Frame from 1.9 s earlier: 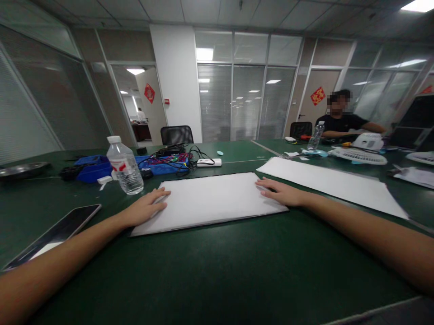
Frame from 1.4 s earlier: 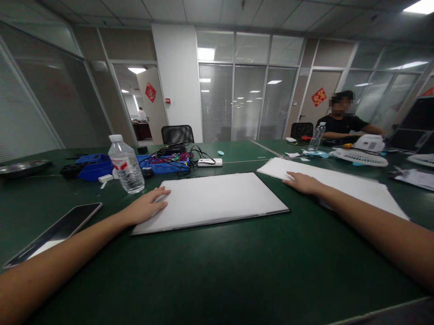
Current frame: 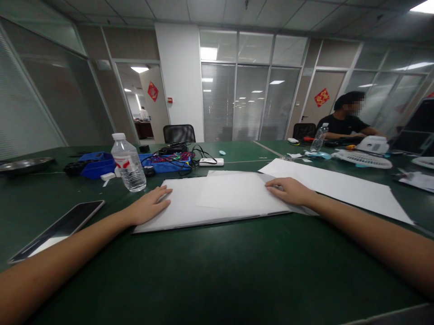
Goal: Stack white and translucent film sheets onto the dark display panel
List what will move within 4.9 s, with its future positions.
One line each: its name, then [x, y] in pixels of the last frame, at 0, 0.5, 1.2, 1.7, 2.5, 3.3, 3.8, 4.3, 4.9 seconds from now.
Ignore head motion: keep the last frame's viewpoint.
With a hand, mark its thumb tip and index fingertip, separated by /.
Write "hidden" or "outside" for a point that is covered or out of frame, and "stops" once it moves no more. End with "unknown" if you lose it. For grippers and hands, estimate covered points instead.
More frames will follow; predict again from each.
white film sheet: [326, 186] [326, 186] [326, 186] [326, 186] [326, 186] [321, 184] [271, 189] [249, 193] [232, 196]
translucent film sheet: [252, 190] [244, 193] [220, 196] [215, 196] [212, 198] stops
right hand: [269, 189]/[266, 188] [272, 188]/[271, 188] [267, 190]/[263, 190] [266, 196]/[257, 189] [270, 191]/[264, 181] [284, 175]/[285, 177] [268, 205]/[261, 202] unknown

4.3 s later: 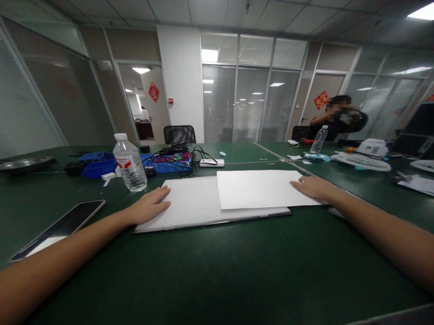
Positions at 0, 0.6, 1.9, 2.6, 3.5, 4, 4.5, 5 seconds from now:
dark display panel: [215, 202] [215, 202] [215, 202] [215, 202] [216, 195] [218, 192] [225, 178] [223, 181]
white film sheet: [251, 193] [234, 196] [217, 198] [216, 198] [216, 190] [218, 188] [224, 175] [222, 177]
left hand: [170, 202]/[169, 190] [172, 200]/[170, 189] [168, 200]/[169, 188] [169, 202]/[171, 189] [165, 201]/[169, 188] [153, 196]/[168, 190] [166, 191]/[171, 188] [164, 192]/[169, 190]

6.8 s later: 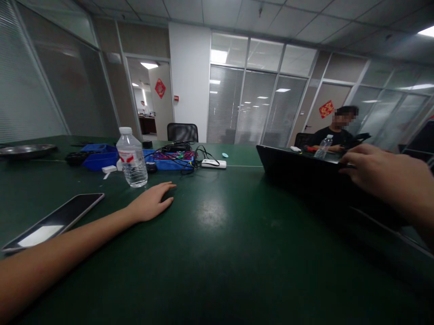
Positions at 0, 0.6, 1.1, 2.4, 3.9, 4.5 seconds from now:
dark display panel: [319, 182] [325, 184] [311, 184] [231, 206] [227, 208] [219, 209]
white film sheet: hidden hidden [327, 160] [352, 198] [352, 198] [349, 199]
right hand: [343, 168]/[341, 163] [346, 172]/[346, 167] [346, 172]/[346, 162] [248, 232]/[238, 224] [276, 188]/[282, 188] [294, 188]/[293, 179]

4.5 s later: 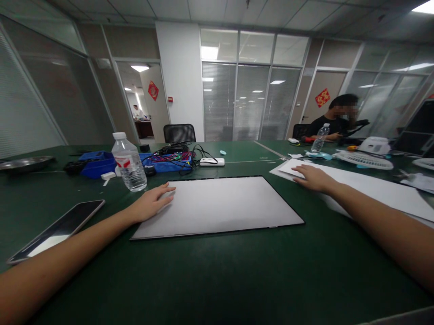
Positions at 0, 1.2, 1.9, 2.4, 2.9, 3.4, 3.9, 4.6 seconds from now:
white film sheet: [346, 186] [258, 195] [233, 201] [238, 199] [221, 202] [220, 203] [217, 204] [217, 204]
right hand: [292, 179]/[291, 171] [269, 192]/[263, 191] [255, 207]/[254, 202] [273, 183]/[276, 185] [258, 195]/[260, 195] [256, 198]/[259, 199] [256, 203]/[255, 200] [293, 180]/[297, 176]

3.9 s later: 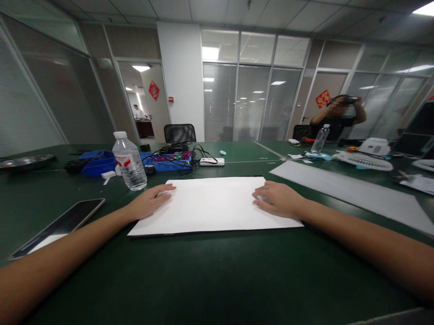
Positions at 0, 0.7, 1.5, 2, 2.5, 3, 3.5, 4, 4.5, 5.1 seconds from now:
translucent film sheet: [341, 190] [341, 191] [334, 191] [334, 192] [319, 184] [260, 194] [242, 198] [227, 202] [220, 202] [216, 202]
right hand: [255, 203]/[254, 200] [293, 180]/[297, 176] [280, 182]/[285, 183] [279, 182]/[283, 180] [285, 172]/[280, 161] [258, 196]/[251, 186] [260, 194]/[257, 192] [260, 191]/[258, 189] [260, 189]/[255, 185] [272, 183]/[268, 179]

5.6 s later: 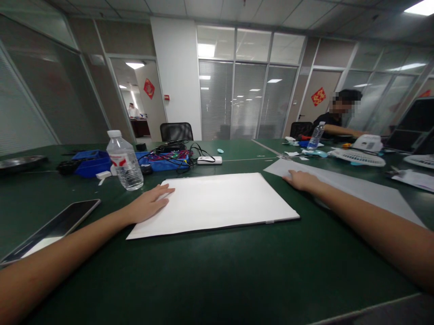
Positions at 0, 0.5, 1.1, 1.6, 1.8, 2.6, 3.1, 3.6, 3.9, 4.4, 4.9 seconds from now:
translucent film sheet: [337, 188] [329, 186] [265, 188] [248, 191] [234, 196] [219, 199] [216, 199] stops
right hand: [282, 176]/[290, 174] [281, 173]/[281, 172] [255, 192]/[250, 193] [268, 180]/[270, 182] [260, 181]/[258, 181] [260, 185]/[258, 183] [258, 187]/[252, 186] [257, 184]/[255, 178] [256, 187]/[252, 180] [255, 191]/[251, 186] [255, 190]/[250, 186]

